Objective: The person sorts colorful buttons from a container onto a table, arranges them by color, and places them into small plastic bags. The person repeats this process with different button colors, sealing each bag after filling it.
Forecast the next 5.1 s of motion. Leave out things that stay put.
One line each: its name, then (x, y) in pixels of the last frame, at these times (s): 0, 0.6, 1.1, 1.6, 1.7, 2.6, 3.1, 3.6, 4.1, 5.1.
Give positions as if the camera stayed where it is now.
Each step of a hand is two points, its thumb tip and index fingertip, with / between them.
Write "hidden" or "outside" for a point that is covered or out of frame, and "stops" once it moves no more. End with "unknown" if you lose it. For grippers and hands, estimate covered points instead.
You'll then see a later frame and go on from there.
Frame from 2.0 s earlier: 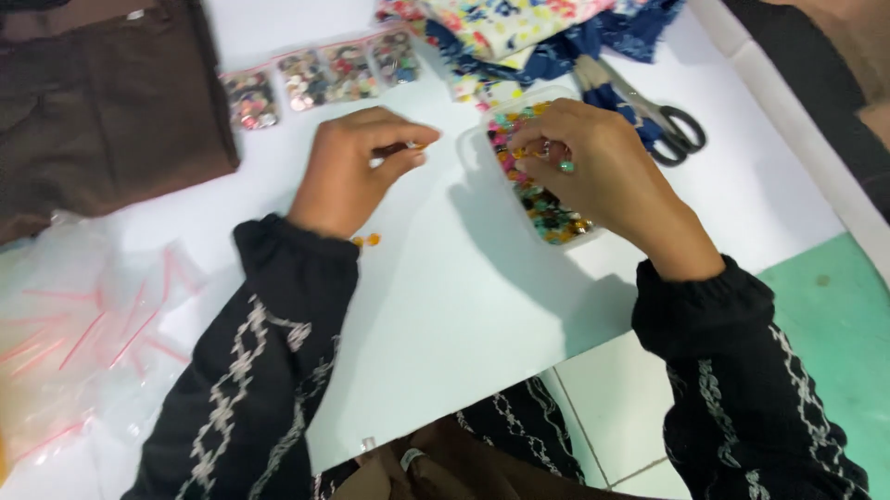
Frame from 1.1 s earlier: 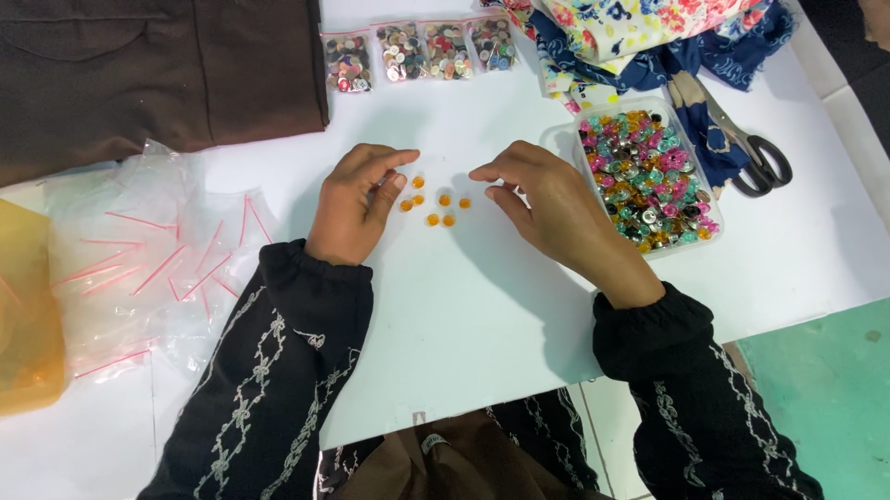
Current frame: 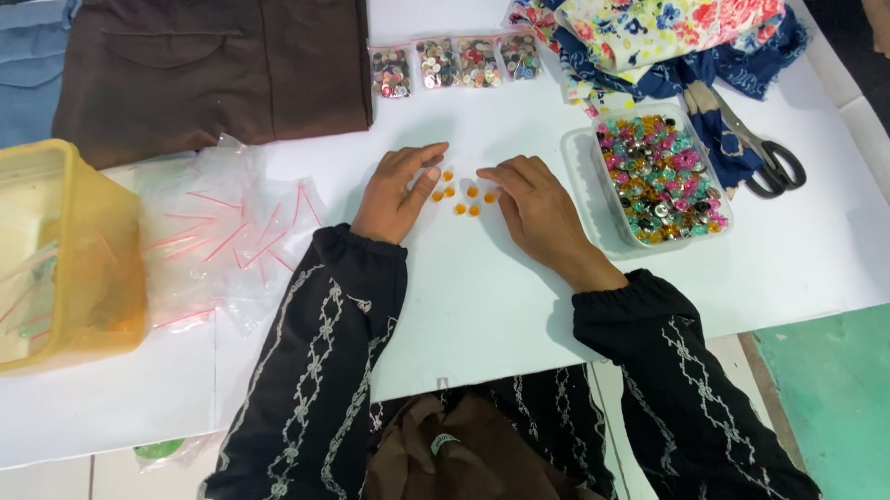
orange buttons: (463, 197) (456, 198) (455, 201) (456, 194) (455, 197) (456, 204) (446, 194) (441, 194) (464, 188) (467, 188)
left hand: (434, 164)/(445, 145) (462, 215)/(462, 153) (458, 210)/(462, 153) (459, 208)/(464, 150) (459, 207)/(463, 151) (457, 207)/(467, 164) (454, 205)/(457, 152) (452, 203)/(458, 155) (450, 196)/(454, 155) (459, 195)/(462, 156)
right hand: (501, 187)/(480, 173) (470, 181)/(459, 177) (469, 176)/(459, 171) (474, 180)/(466, 170) (476, 182)/(468, 170) (480, 184)/(476, 179) (463, 198)/(455, 186) (468, 182)/(461, 174) (494, 193)/(473, 155) (483, 195)/(469, 165)

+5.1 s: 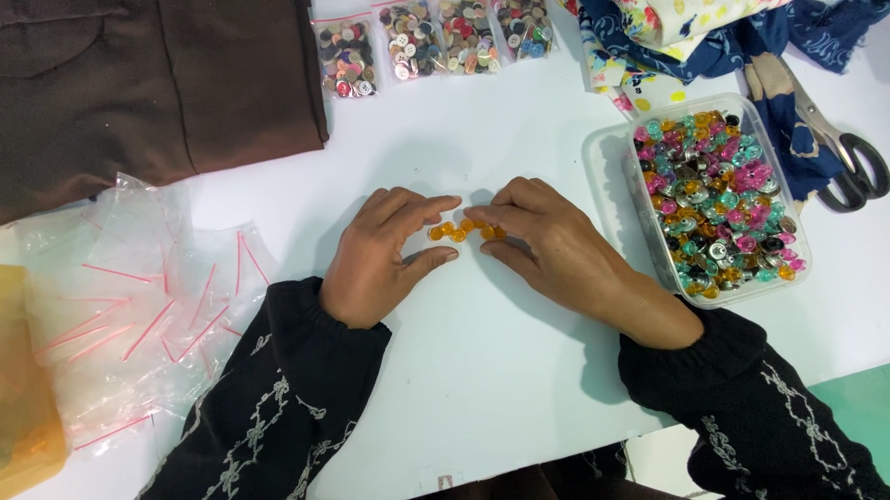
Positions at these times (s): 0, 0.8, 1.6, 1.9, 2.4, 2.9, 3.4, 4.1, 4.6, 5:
orange buttons: (464, 231) (469, 231) (460, 236) (457, 238) (457, 238) (460, 238) (463, 237) (446, 237) stops
left hand: (455, 249)/(456, 201) (456, 251)/(467, 208) (644, 191)/(674, 169) (637, 170)/(639, 179) (668, 182)/(677, 177) (697, 192)/(728, 173) (418, 243)/(429, 224) (440, 264)/(436, 203) (443, 261)/(443, 220) (441, 257)/(441, 221)
right hand: (485, 244)/(466, 208) (500, 245)/(483, 210) (710, 196)/(711, 183) (693, 206)/(696, 182) (728, 202)/(724, 179) (752, 210)/(756, 187) (473, 223)/(469, 212) (455, 254)/(439, 219) (461, 252)/(447, 228) (468, 238)/(461, 221)

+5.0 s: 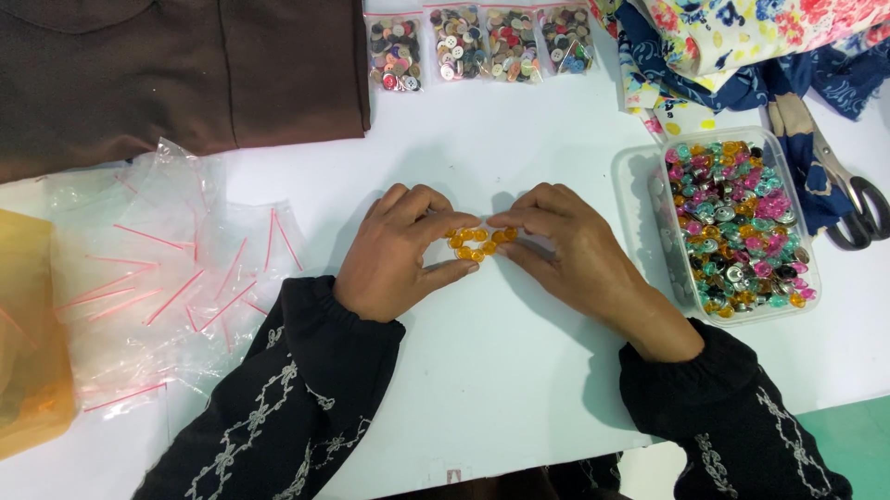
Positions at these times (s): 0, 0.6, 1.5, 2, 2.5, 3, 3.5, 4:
orange buttons: (477, 243) (467, 244) (458, 244) (466, 240) (484, 229) (485, 232) (506, 230) (505, 234)
left hand: (471, 259)/(476, 224) (469, 259)/(477, 210) (466, 266)/(476, 200) (461, 259)/(472, 201) (461, 247)/(476, 206) (454, 255)/(465, 211) (430, 210)/(453, 191) (552, 272)/(573, 236)
right hand: (501, 243)/(496, 225) (496, 244)/(485, 223) (473, 255)/(461, 242) (492, 238)/(485, 222) (519, 240)/(511, 203) (503, 245)/(494, 210) (460, 283)/(446, 276) (630, 274)/(615, 252)

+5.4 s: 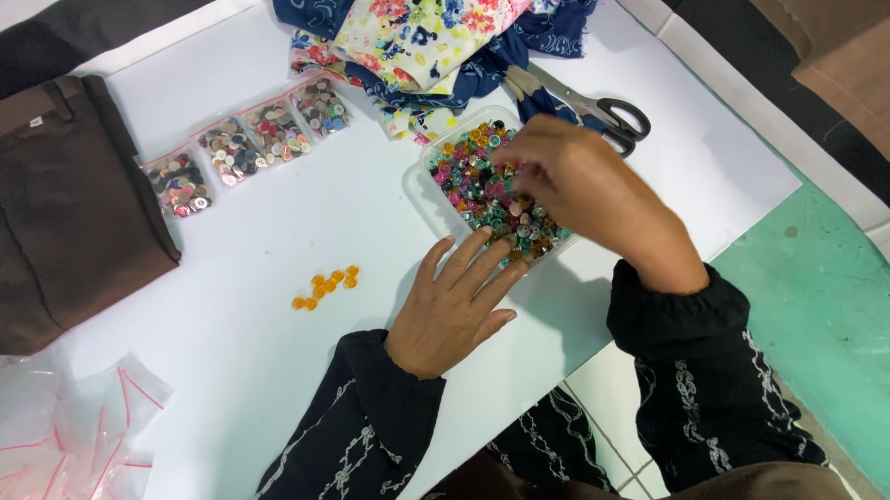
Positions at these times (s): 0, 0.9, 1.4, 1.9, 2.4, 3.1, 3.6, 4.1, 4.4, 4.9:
small clear zip bag: hidden hidden hidden hidden (8, 407) (261, 330) (247, 346) (235, 348) stops
left hand: (515, 310)/(523, 261) (435, 334)/(418, 295) outside (56, 464)/outside (45, 468)/outside (267, 334)/(254, 318) (252, 331)/(249, 335) (244, 335)/(224, 342) (257, 340)/(227, 342) (283, 359)/(235, 303)
right hand: (518, 177)/(494, 158) (367, 282)/(325, 256) (159, 430)/(103, 426) (44, 437)/(13, 428) (41, 391)/(47, 381) (272, 300)/(270, 293) (263, 316)/(265, 311) (254, 329)/(233, 315) (248, 350)/(227, 342) (257, 343)/(233, 345)

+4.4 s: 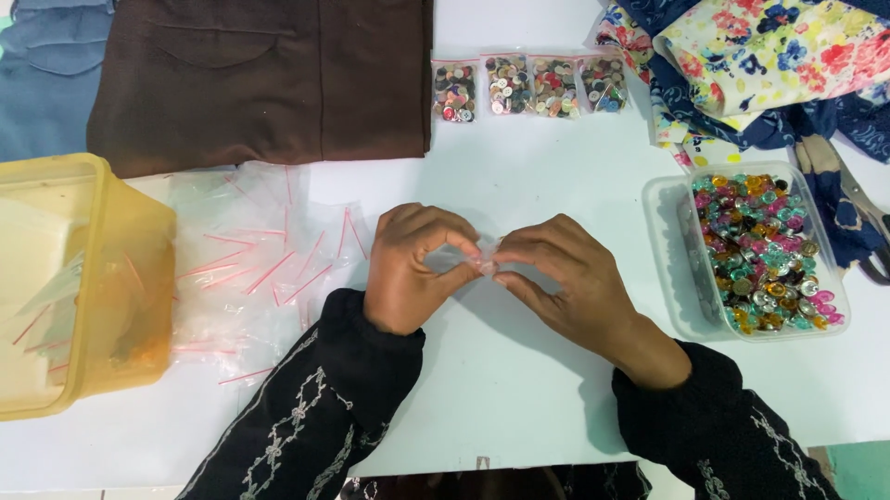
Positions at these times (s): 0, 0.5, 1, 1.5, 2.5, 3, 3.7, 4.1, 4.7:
orange buttons: (525, 250) (525, 250) (525, 250) (525, 250) (519, 244) (494, 254) (518, 249) (518, 251) (499, 257)
small clear zip bag: (481, 264) (474, 263) (467, 249) (469, 241) (472, 241) (466, 242) (453, 220) (461, 226) (469, 242)
left hand: (493, 264)/(476, 253) (504, 292)/(498, 224) (496, 278)/(490, 208) (485, 258)/(475, 205) (499, 268)/(483, 208) (495, 267)/(480, 210) (481, 247)/(459, 189) (488, 254)/(469, 194) (488, 264)/(478, 212)
right hand: (496, 270)/(491, 254) (502, 268)/(489, 259) (502, 269)/(480, 258) (517, 256)/(498, 229) (532, 240)/(519, 217) (479, 237)/(462, 228) (537, 249)/(521, 242) (538, 238)/(526, 233) (483, 229)/(454, 225)

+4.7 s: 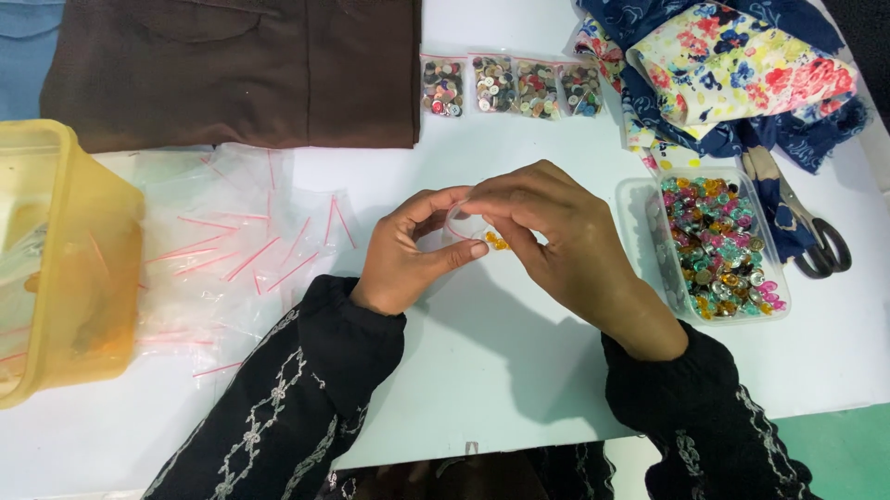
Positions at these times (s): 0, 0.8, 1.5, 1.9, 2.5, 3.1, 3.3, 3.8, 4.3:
orange buttons: (495, 240) (501, 243) (504, 222) (506, 209) (450, 209) (398, 210) (400, 214) (406, 222) (412, 230)
small clear zip bag: (464, 226) (466, 224) (467, 221) (464, 225) (461, 232) (386, 170) (389, 172) (397, 180) (408, 189)
left hand: (483, 248)/(474, 198) (484, 249)/(474, 199) (490, 248)/(474, 190) (489, 247)/(474, 190) (482, 247)/(474, 205) (409, 178)/(384, 130) (412, 180)/(383, 131) (422, 189)/(395, 137) (430, 200)/(406, 149)
right hand: (488, 209)/(462, 204) (499, 199)/(473, 188) (496, 263)/(487, 258) (519, 208)/(507, 204) (466, 208)/(445, 206) (459, 180)/(439, 148) (424, 201)/(405, 172) (418, 195)/(408, 181) (429, 195)/(432, 205)

